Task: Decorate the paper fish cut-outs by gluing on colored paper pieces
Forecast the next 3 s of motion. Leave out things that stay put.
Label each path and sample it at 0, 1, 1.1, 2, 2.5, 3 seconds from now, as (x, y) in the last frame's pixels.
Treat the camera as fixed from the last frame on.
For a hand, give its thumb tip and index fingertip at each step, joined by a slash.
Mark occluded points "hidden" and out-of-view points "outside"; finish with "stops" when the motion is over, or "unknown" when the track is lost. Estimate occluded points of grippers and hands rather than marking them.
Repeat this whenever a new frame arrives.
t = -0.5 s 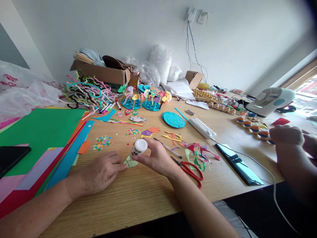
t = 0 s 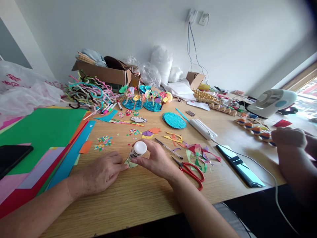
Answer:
small white glue bottle: (138, 150) (143, 148) (144, 146) (151, 132) (149, 123) (150, 104)
left hand: (117, 168)/(128, 171) (116, 169)/(127, 171) (116, 169)/(128, 172) (155, 147)/(155, 134) (154, 132)/(153, 129) (109, 120)/(112, 122)
right hand: (129, 160)/(134, 154) (135, 156)/(139, 152) (135, 155)/(139, 150) (164, 135)/(158, 133) (145, 132)/(146, 126) (147, 107)/(149, 106)

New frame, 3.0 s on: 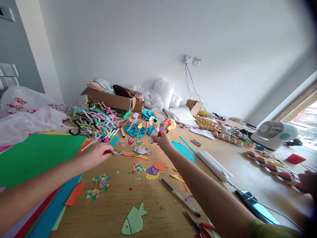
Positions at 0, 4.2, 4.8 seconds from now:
left hand: (110, 152)/(113, 155) (116, 163)/(120, 167) (123, 149)/(128, 147)
right hand: (152, 136)/(155, 136) (142, 159)/(143, 154) (143, 156)/(144, 151)

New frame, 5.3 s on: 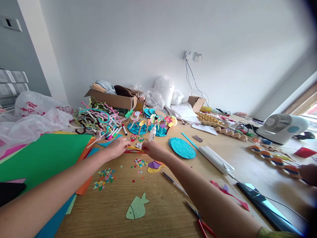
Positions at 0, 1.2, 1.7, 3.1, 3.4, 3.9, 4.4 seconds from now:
long yellow paper strip: (135, 149) (137, 146) (153, 155) outside outside outside outside
left hand: (126, 146)/(130, 148) (126, 145)/(126, 147) (129, 140)/(130, 144) (170, 203)/(162, 208) (166, 207)/(157, 211) (146, 200)/(138, 209) (135, 200)/(130, 206)
right hand: (142, 152)/(143, 150) (144, 147)/(146, 145) (162, 165)/(160, 165) (186, 226)/(179, 222) outside outside outside

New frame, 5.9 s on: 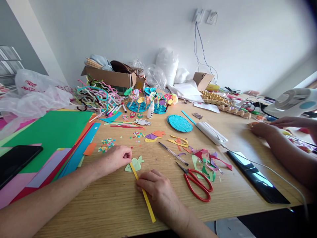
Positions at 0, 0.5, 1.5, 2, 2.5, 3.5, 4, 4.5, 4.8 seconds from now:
long yellow paper strip: (143, 191) (142, 191) (142, 191) (142, 189) (144, 195) (144, 196) (129, 165) (126, 198) (125, 199)
left hand: (129, 160)/(127, 162) (129, 160)/(127, 163) (129, 159)/(127, 162) (130, 160)/(128, 163) (134, 189)/(144, 186) (139, 209)/(144, 190) (118, 184)/(136, 182) (116, 192)/(137, 193) (114, 181)/(134, 183)
right hand: (139, 185)/(136, 189) (139, 185)/(136, 188) (138, 185)/(136, 191) (145, 228)/(149, 215) (147, 163)/(142, 168) (131, 160)/(129, 163) (143, 165)/(135, 168) (148, 166)/(142, 169) (143, 170)/(135, 168)

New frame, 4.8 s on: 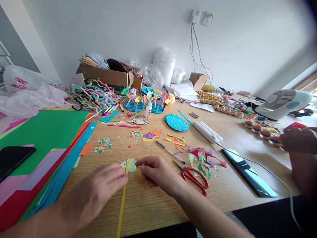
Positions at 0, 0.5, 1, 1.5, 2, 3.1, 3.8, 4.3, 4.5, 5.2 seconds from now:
long yellow paper strip: (123, 198) (132, 184) stops
short red paper strip: hidden hidden hidden hidden (122, 126) (122, 126) (122, 126) (122, 112) (153, 143) (152, 164)
left hand: (112, 181)/(132, 182) (123, 154)/(130, 161) (125, 161)/(129, 166) (123, 161)/(131, 163) (114, 154)/(125, 160) (113, 125)/(114, 128) (111, 121)/(114, 124) (113, 110)/(114, 114) (139, 132)/(140, 136) (143, 150)/(143, 154)
right hand: (141, 169)/(133, 168) (134, 170)/(129, 165) (130, 172)/(124, 167) (127, 175)/(123, 170) (130, 204)/(126, 207) (153, 192)/(149, 190) unknown

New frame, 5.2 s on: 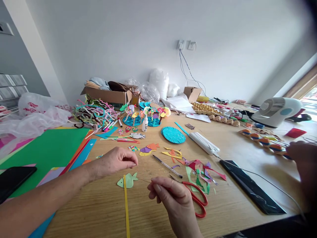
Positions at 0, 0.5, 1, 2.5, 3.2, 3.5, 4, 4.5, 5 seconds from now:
short red paper strip: (144, 179) (140, 175) (133, 184) (128, 185) (128, 171) (119, 149) (112, 142) stops
thin light green paper strip: hidden hidden hidden hidden hidden hidden (113, 139) (110, 135) (109, 124)
left hand: (136, 165)/(137, 169) (139, 163)/(134, 176) (136, 171)/(130, 175) (128, 172)/(125, 174) (126, 160)/(122, 162) (116, 141)/(112, 144) (104, 140)/(105, 141) (107, 136)/(109, 135) (106, 124)/(106, 127)
right hand: (154, 185)/(150, 181) (150, 190)/(141, 184) (139, 199)/(133, 198) (130, 200)/(131, 205) (135, 182)/(133, 186) (130, 152)/(129, 154) (115, 138)/(116, 135) (113, 137)/(114, 133) (114, 128)/(113, 129)

